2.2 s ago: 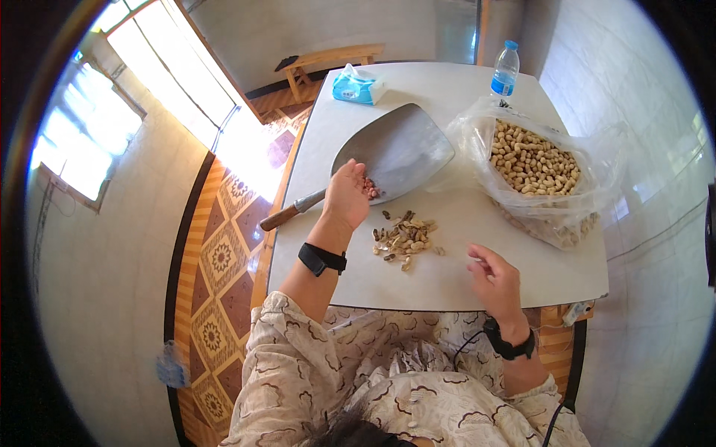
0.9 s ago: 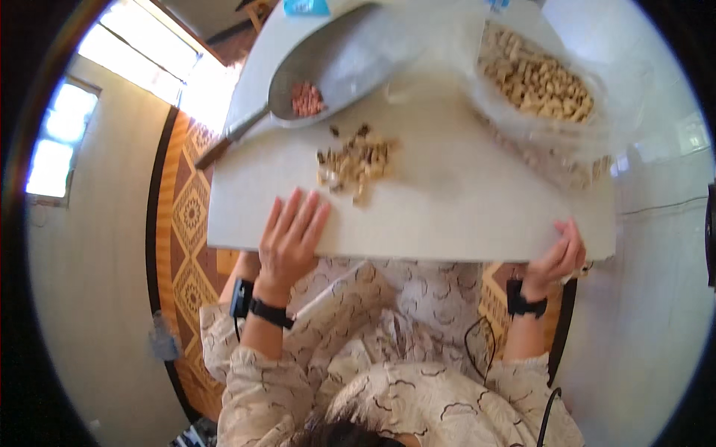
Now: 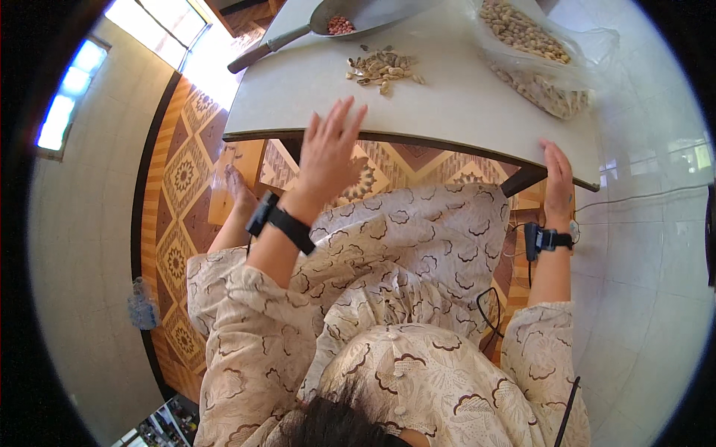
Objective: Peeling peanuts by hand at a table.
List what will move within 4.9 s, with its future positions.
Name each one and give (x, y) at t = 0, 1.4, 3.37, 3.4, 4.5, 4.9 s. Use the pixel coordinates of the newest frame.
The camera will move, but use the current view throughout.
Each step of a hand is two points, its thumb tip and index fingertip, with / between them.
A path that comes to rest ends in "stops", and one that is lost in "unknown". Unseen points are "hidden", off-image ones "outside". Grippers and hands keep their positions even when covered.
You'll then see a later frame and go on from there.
metal scoop with wooden handle: (356, 15) (356, 15) (356, 15) (356, 15) outside outside
left hand: (360, 157)/(365, 109) (303, 252)/(302, 242) (261, 136)/(276, 135) (262, 118)/(277, 115) (330, 19)/(332, 22) (330, 24)/(335, 27)
right hand: (553, 152)/(548, 145) (446, 307)/(439, 301) (523, 42)/(531, 23) (524, 43)/(531, 23) (530, 56)/(533, 38) (540, 62)/(546, 51)

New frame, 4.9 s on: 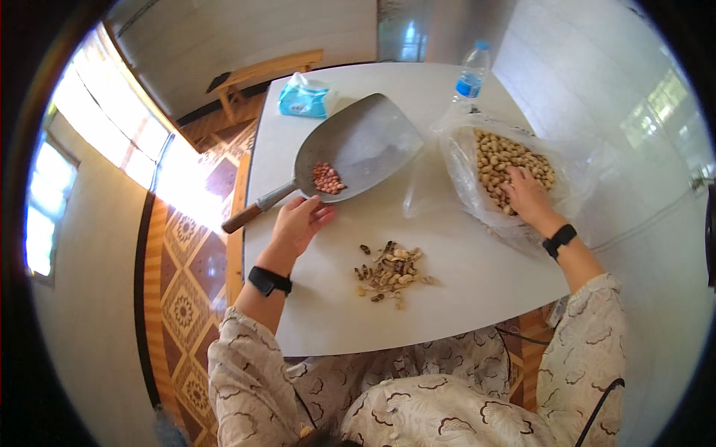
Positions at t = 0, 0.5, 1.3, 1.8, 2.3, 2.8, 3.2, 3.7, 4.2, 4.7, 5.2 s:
pile of empty peanut shells: (390, 272) (390, 272) (360, 253) (350, 253) (359, 248) stops
handful of unshelled peanuts: (516, 179) (521, 160) (474, 209) (455, 240) (454, 253) (458, 246) stops
single peanut pod: hidden hidden hidden hidden (446, 255) (417, 263) (420, 260) (416, 255) (392, 247) (394, 247) (403, 258)
left hand: (316, 198)/(321, 198) (343, 215)/(353, 205) (399, 261)/(409, 245) (387, 255)/(397, 241) (418, 259)/(422, 241) (415, 263)/(422, 254) (416, 266)/(427, 260) (411, 264)/(416, 255) (386, 250)/(404, 255) (387, 249)/(405, 258) (402, 261)/(409, 258)
right hand: (506, 186)/(510, 170) (511, 157)/(511, 151) (475, 218)/(472, 213) (452, 243)/(451, 239) (449, 253)/(442, 245) (427, 266)/(419, 232) (424, 267)/(415, 240) (420, 256)/(411, 238) (401, 269)/(393, 238) (404, 264)/(395, 238) (410, 262)/(389, 252)

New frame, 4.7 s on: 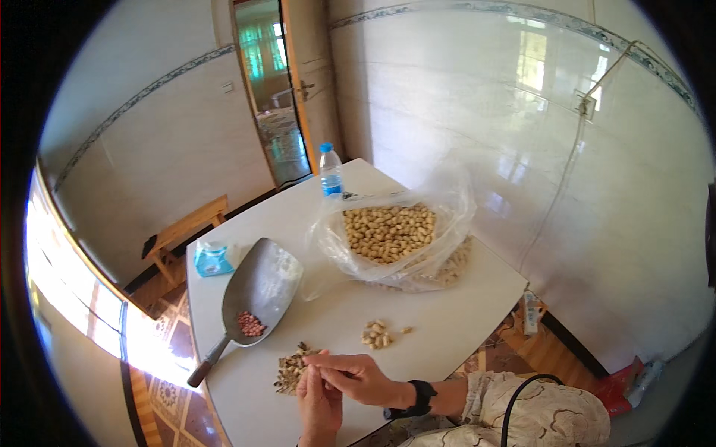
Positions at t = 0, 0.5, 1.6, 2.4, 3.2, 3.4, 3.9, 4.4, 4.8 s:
single peanut pod: (312, 361) (326, 365) (340, 360) (338, 347) (348, 338) (339, 336) (353, 335) (362, 333) hidden
left hand: (310, 364)/(328, 365) (329, 368)/(335, 363) (332, 363)/(337, 362) (321, 356)/(328, 354) (334, 345)/(350, 348) (330, 340)/(345, 345) (349, 328)/(362, 342) (352, 337)/(359, 345) (288, 355)/(298, 349)
right hand: (324, 371)/(306, 354) (331, 367)/(309, 366) (341, 352)/(326, 339) (342, 345)/(332, 332) (350, 336)/(343, 323) (346, 338)/(335, 317) (349, 333)/(346, 321) (354, 330)/(347, 312) (368, 338)/(358, 315)

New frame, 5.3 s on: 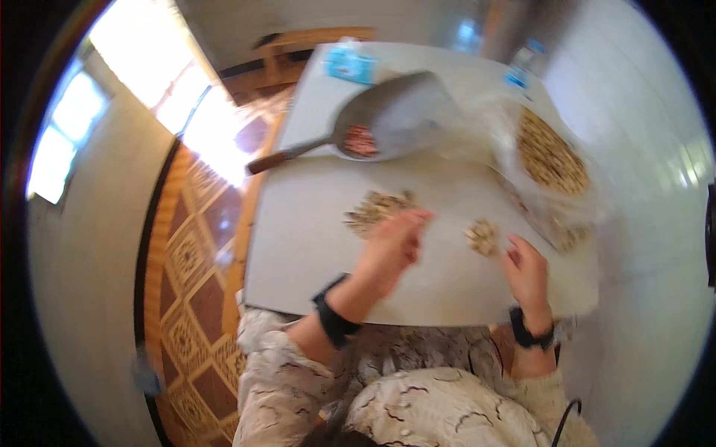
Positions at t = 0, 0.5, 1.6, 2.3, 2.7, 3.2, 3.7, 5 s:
single peanut pod: hidden hidden hidden hidden (409, 217) (465, 226) hidden hidden
single peanut pod: hidden hidden hidden hidden hidden hidden (454, 227) (438, 231)
left hand: (419, 217)/(429, 214) (495, 290)/(490, 270) (493, 265)/(498, 246) (475, 237)/(481, 240) (381, 203)/(393, 197) (419, 210)/(433, 207) (449, 235)/(454, 218) (427, 236)/(445, 235)
right hand: (509, 255)/(511, 239) (497, 273)/(474, 250) (483, 263)/(488, 226) (474, 232)/(463, 210) (431, 198)/(421, 177) (504, 226)/(502, 213) (468, 229)/(468, 213) (439, 239)/(438, 214)

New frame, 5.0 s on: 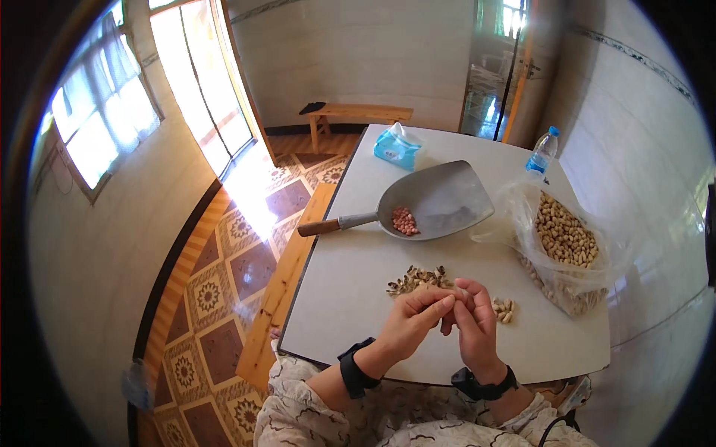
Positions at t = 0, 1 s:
left hand: (450, 299)/(463, 298) (442, 289)/(447, 288)
right hand: (458, 302)/(458, 282) (467, 288)/(455, 281)

